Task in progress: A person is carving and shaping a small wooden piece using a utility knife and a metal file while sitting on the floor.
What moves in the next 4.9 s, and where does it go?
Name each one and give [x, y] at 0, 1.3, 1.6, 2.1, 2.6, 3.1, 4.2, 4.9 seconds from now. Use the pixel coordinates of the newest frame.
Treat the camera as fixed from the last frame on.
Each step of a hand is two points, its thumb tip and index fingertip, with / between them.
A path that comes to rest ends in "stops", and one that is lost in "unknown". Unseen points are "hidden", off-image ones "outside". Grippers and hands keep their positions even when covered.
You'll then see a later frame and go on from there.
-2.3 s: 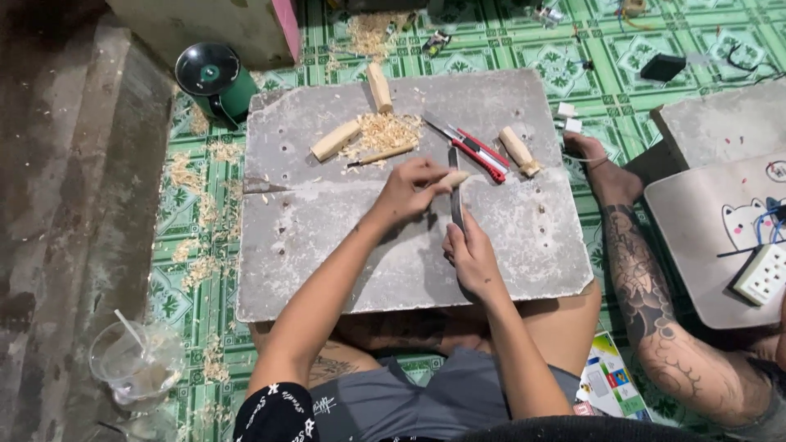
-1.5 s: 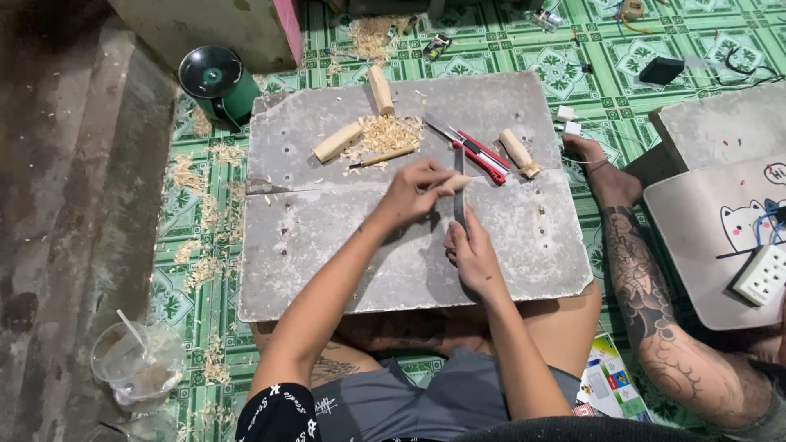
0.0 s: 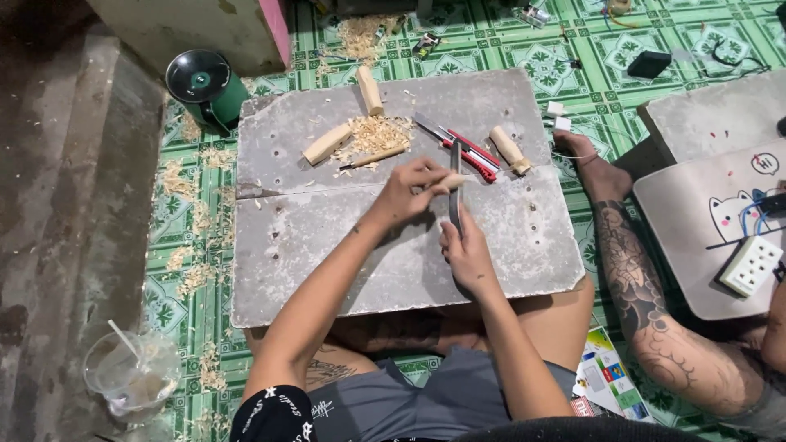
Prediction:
small tapered wooden piece: [448, 182] [451, 189] [457, 199] [459, 201] [463, 203] [460, 205] [455, 194] [456, 193]
flat metal file: [454, 193] [457, 187] [464, 187] [467, 189] [472, 184] [471, 184] [463, 189] [464, 187]
left hand: [451, 191]/[454, 174] [453, 199]/[456, 181] [458, 208]/[463, 191] [460, 209]/[464, 192] [462, 207]/[470, 193] [460, 210]/[468, 196] [453, 201]/[459, 189] [450, 201]/[454, 188]
right hand: [446, 221]/[442, 202] [448, 215]/[445, 193] [457, 213]/[448, 196] [458, 212]/[447, 199] [463, 211]/[448, 203] [466, 209]/[451, 203] [454, 212]/[446, 201] [460, 206]/[446, 210]

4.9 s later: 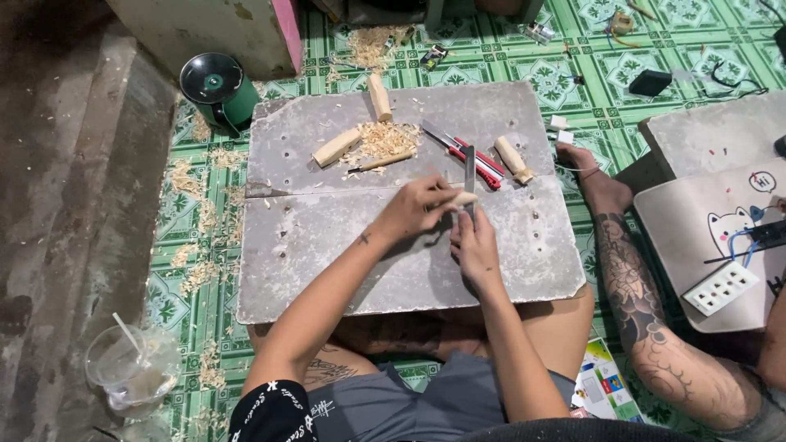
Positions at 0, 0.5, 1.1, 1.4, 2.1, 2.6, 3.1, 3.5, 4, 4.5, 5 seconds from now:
small tapered wooden piece: [461, 199] [460, 204] [449, 188] [455, 190] [440, 183] [450, 194] [453, 190] [452, 195] [436, 174] [451, 194] [435, 165]
flat metal file: [469, 193] [465, 194] [464, 200] [466, 197] [457, 202] [464, 218] [465, 215] [467, 214] [458, 212] [460, 199] [440, 186]
left hand: [455, 207]/[459, 194] [454, 213]/[459, 200] [443, 197]/[446, 185] [453, 206]/[455, 195] [444, 190]/[444, 172] [450, 206]/[453, 190] [452, 197]/[455, 187] [455, 203]/[459, 189] [437, 178]/[440, 163] [453, 199]/[456, 182] [435, 171]/[435, 153]
right hand: [464, 211]/[450, 215] [462, 212]/[450, 218] [462, 214]/[448, 214] [463, 212]/[448, 203] [460, 224]/[454, 199] [465, 238]/[461, 214] [469, 236]/[465, 212] [468, 234]/[465, 209] [462, 237]/[457, 210] [462, 219]/[459, 195] [443, 205]/[438, 182]

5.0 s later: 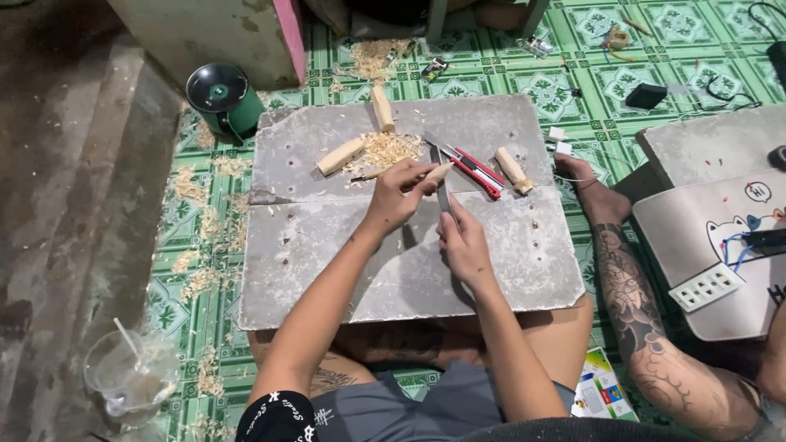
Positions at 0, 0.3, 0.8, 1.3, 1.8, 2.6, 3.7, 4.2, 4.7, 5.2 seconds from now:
small tapered wooden piece: [437, 174] [428, 167] [418, 165] [430, 155] hidden hidden hidden [460, 156] [446, 160] [427, 159]
flat metal file: [442, 195] [474, 140] [451, 195] [444, 178] stops
left hand: [437, 180]/[437, 163] [426, 171]/[428, 149] [413, 164]/[417, 147] [416, 161]/[416, 159] [429, 184]/[411, 201] [394, 283]/[408, 240] [393, 204]/[380, 211] [463, 177]/[451, 160] [443, 177]/[433, 148] [432, 164]/[422, 142]
right hand: [445, 214]/[440, 191] [476, 170]/[475, 143] [453, 208]/[450, 188] [429, 151]/[419, 147] [470, 127]/[460, 155] [504, 124]/[488, 161] [487, 135]/[473, 169] [447, 151]/[455, 143] [433, 163]/[447, 126] [416, 198]/[443, 120]

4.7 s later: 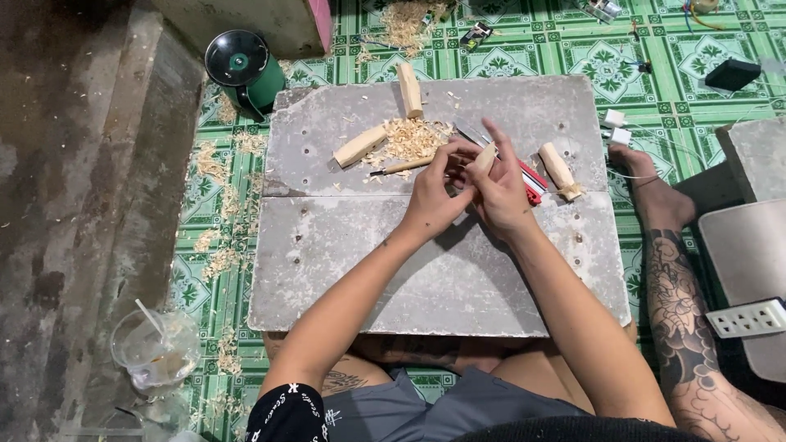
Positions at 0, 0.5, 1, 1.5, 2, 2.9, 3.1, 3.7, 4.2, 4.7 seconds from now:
small tapered wooden piece: [483, 162] [460, 161] [461, 165] [459, 164] [461, 166] [457, 167] [458, 168] [469, 158] [452, 162] [450, 161]
left hand: [476, 183]/[468, 148] [465, 167]/[456, 139] [469, 172]/[459, 143] [466, 169]/[457, 142] [465, 166]/[459, 143] [455, 160]/[457, 143] [455, 160]/[455, 146] [455, 164]/[466, 140] [463, 168]/[469, 145] [455, 165]/[452, 128]
right hand: [467, 164]/[487, 119] [443, 205]/[483, 118] [446, 201]/[481, 120] [441, 204]/[470, 127] [447, 198]/[470, 131] [443, 201]/[469, 128] [440, 202]/[463, 135] [454, 185]/[492, 114] [480, 155]/[476, 134] [474, 187]/[475, 163]

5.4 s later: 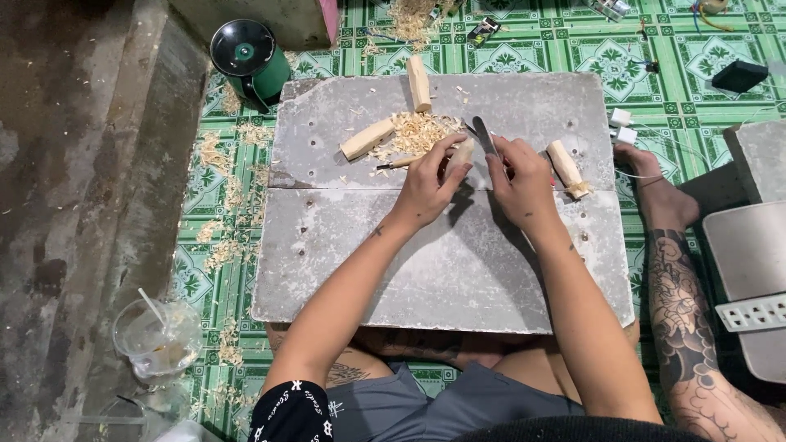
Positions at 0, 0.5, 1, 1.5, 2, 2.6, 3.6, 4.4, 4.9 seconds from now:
small tapered wooden piece: [459, 157] [456, 154] [459, 156] [476, 175] [469, 168] [458, 156] [452, 149] [449, 151] [463, 165]
flat metal file: [496, 161] [487, 162] [485, 165] [489, 168] [479, 153] [480, 152] [503, 126] [476, 146] [477, 148]
left hand: [469, 163]/[466, 139] [465, 160]/[458, 150] [466, 165]/[464, 162] [481, 185]/[480, 177] [474, 174]/[471, 172] [467, 163]/[464, 163] [457, 151]/[463, 128] [457, 154]/[455, 136] [473, 170]/[476, 167]
right hand: [490, 156]/[487, 139] [482, 167]/[470, 143] [487, 173]/[470, 147] [489, 174]/[470, 142] [490, 178]/[468, 138] [489, 176]/[466, 135] [515, 150]/[507, 116] [481, 165]/[472, 137] [480, 164]/[466, 143]

